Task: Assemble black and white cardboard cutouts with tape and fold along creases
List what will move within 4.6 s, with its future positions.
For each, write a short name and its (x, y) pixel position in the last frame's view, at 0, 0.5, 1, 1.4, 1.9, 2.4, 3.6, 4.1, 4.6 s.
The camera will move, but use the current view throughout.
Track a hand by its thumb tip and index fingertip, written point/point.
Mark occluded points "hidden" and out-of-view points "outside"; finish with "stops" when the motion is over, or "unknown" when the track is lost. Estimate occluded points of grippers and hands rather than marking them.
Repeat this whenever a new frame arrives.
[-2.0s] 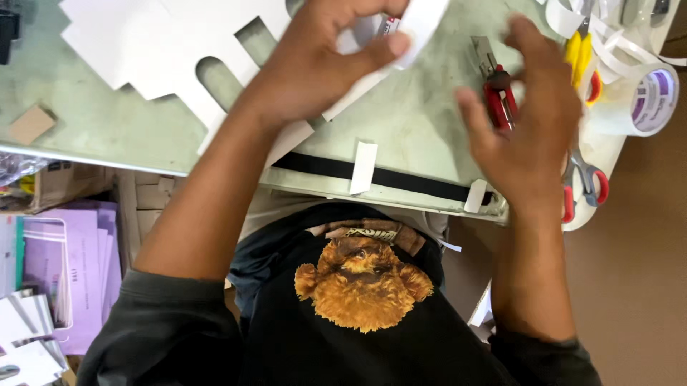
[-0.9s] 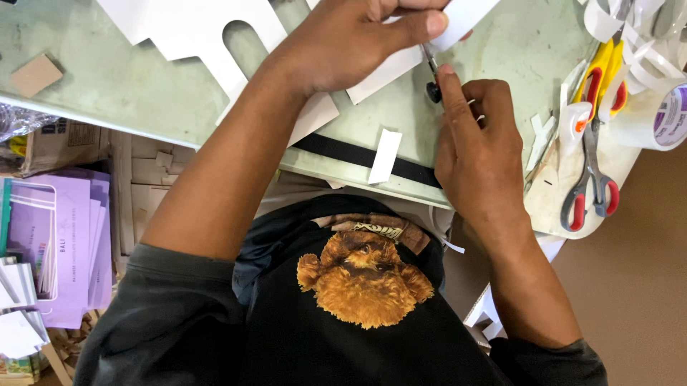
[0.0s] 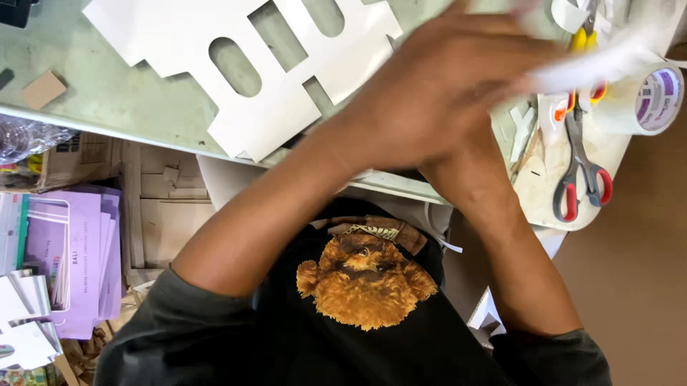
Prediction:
white double-sided tape roll: (588, 64) (380, 47) (526, 87) outside outside stops
red utility knife: (470, 72) (515, 61) (536, 44) stops
black and white cardboard cutout with three holes: (247, 54) (247, 54) (257, 49) (226, 69) (215, 129) (288, 166) (316, 63) (315, 55) (315, 57)
left hand: (519, 72)/(542, 48) (355, 117)/(367, 122) (247, 196)/(252, 133) (236, 199)/(250, 200) (194, 272)/(198, 250) (134, 321)/(117, 263) (283, 165)/(280, 158) (310, 143)/(321, 131) (277, 170)/(270, 129)
right hand: (427, 126)/(431, 99) (462, 101)/(482, 40) (490, 122)/(490, 97) (449, 43)/(469, 37) (431, 52)/(453, 14) (438, 138)/(503, 13) (365, 147)/(363, 144) (342, 138)/(336, 126) (404, 155)/(406, 131)

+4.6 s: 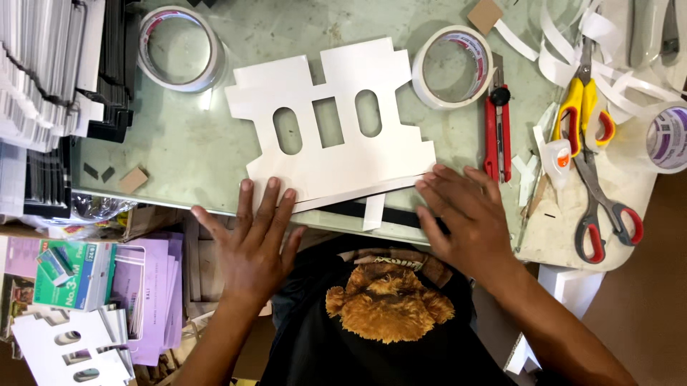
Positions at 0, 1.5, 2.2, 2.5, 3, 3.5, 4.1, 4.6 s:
black and white cardboard cutout with three holes: (331, 127) (317, 194) (330, 164) (324, 150) (326, 153) (322, 187) (332, 193) (334, 180)
left hand: (301, 225)/(294, 191) (226, 321)/(234, 314) (276, 227)/(275, 215) (278, 182)/(177, 153) (259, 220)/(277, 205) (243, 237)/(247, 226) (277, 237)/(275, 230) (286, 215)/(264, 212)
right hand: (412, 205)/(411, 186) (467, 164)/(648, 111) (409, 192)/(404, 183) (400, 168)/(428, 118) (405, 187)/(395, 179) (426, 201)/(421, 208) (418, 218)/(410, 208) (414, 203)/(443, 137)

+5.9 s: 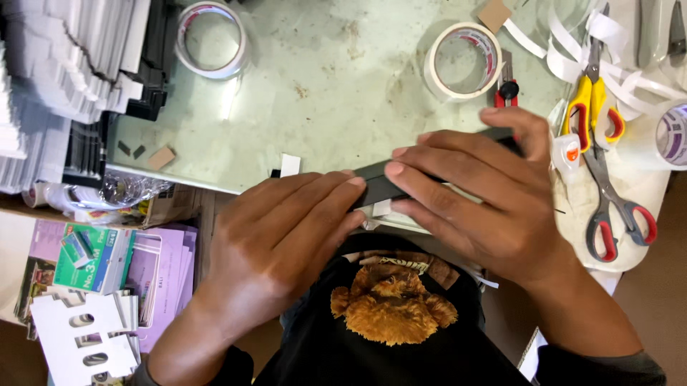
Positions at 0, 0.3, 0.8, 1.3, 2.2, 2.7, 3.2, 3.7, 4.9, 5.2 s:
black and white cardboard cutout with three holes: (378, 182) (384, 205) (388, 227) (390, 257) (379, 265) (412, 248) (408, 261) (407, 248) (383, 177) (397, 143)
left hand: (365, 207)/(356, 185) (366, 222)/(362, 201) (360, 251)/(350, 221) (387, 276)/(369, 233) (356, 282)/(355, 263) (323, 268)/(323, 250) (315, 265)/(312, 248) (317, 237)/(322, 221) (293, 186)/(308, 180) (309, 204)/(311, 183)
right hand: (389, 193)/(391, 174) (397, 194)/(398, 190) (427, 217)/(427, 209) (395, 243)/(399, 231) (410, 270)/(408, 257) (506, 270)/(499, 184) (502, 242)/(502, 227) (508, 208)/(498, 191) (467, 156)/(505, 108) (436, 199)/(482, 119)

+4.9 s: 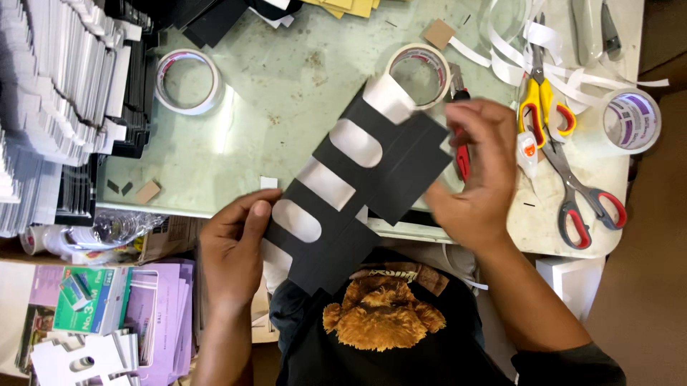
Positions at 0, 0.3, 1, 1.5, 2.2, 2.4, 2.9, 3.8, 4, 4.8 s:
black and white cardboard cutout with three holes: (346, 188) (352, 155) (313, 177) (331, 208) (318, 157) (315, 155) (300, 153) (308, 154) (308, 148) (314, 132)
left hand: (265, 204)/(280, 199) (281, 220)/(282, 201) (243, 226)/(231, 211) (261, 225)/(284, 213) (284, 184)/(229, 180) (301, 207)/(319, 185) (287, 194)/(214, 167) (282, 200)/(271, 182) (277, 184)/(244, 158) (346, 232)/(318, 169)
right hand: (418, 160)/(441, 113) (390, 201)/(422, 125) (401, 224)/(386, 176) (397, 201)/(382, 192) (369, 174)/(388, 150) (354, 199)/(332, 190) (363, 168)/(377, 112) (375, 180)/(369, 171) (371, 168)/(373, 148) (345, 203)/(344, 173)

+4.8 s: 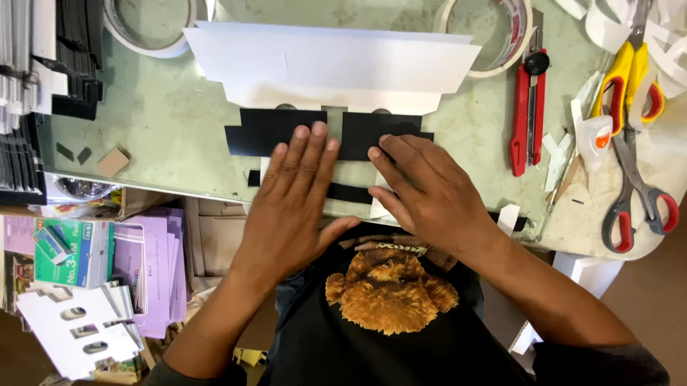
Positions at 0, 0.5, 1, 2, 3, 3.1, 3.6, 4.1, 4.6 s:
black and white cardboard cutout with three holes: (335, 91) (328, 89) (327, 106) (330, 113) (342, 92) (339, 94) (343, 109) (350, 113) (343, 173)
left hand: (365, 220)/(337, 143) (346, 220)/(308, 141) (264, 162)/(262, 139) (264, 187)/(275, 191) (364, 152)/(375, 130) (362, 154)/(374, 142) (405, 206)/(394, 163) (405, 202)/(393, 153) (340, 214)/(361, 221)
right hand: (367, 187)/(372, 154) (349, 215)/(350, 163) (361, 167)/(371, 150) (330, 176)/(324, 177) (406, 145)/(407, 128) (405, 147)/(408, 138) (412, 196)/(404, 156) (544, 225)/(552, 193) (510, 344)/(545, 304)

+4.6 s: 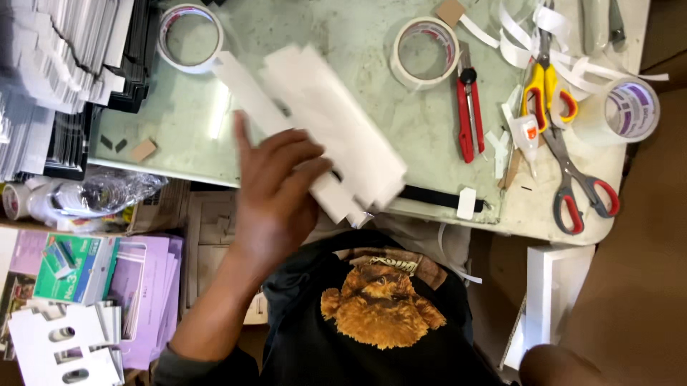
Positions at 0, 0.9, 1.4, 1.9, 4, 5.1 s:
black and white cardboard cutout with three holes: (317, 134) (349, 176) (311, 91) (313, 63) (545, 126) (297, 84)
large white cardboard cutout with side tabs: hidden hidden hidden hidden (202, 27) (378, 99)
left hand: (316, 170)/(330, 170) (269, 214)/(256, 204) (258, 187)/(249, 148) (278, 176)/(274, 144) (264, 196)/(257, 227) (309, 215)/(304, 252)
right hand: (478, 315)/(499, 268) (427, 202)/(452, 157) (388, 143)/(386, 115) (432, 137)/(441, 119) (519, 219)/(523, 185) (420, 172)/(417, 140)

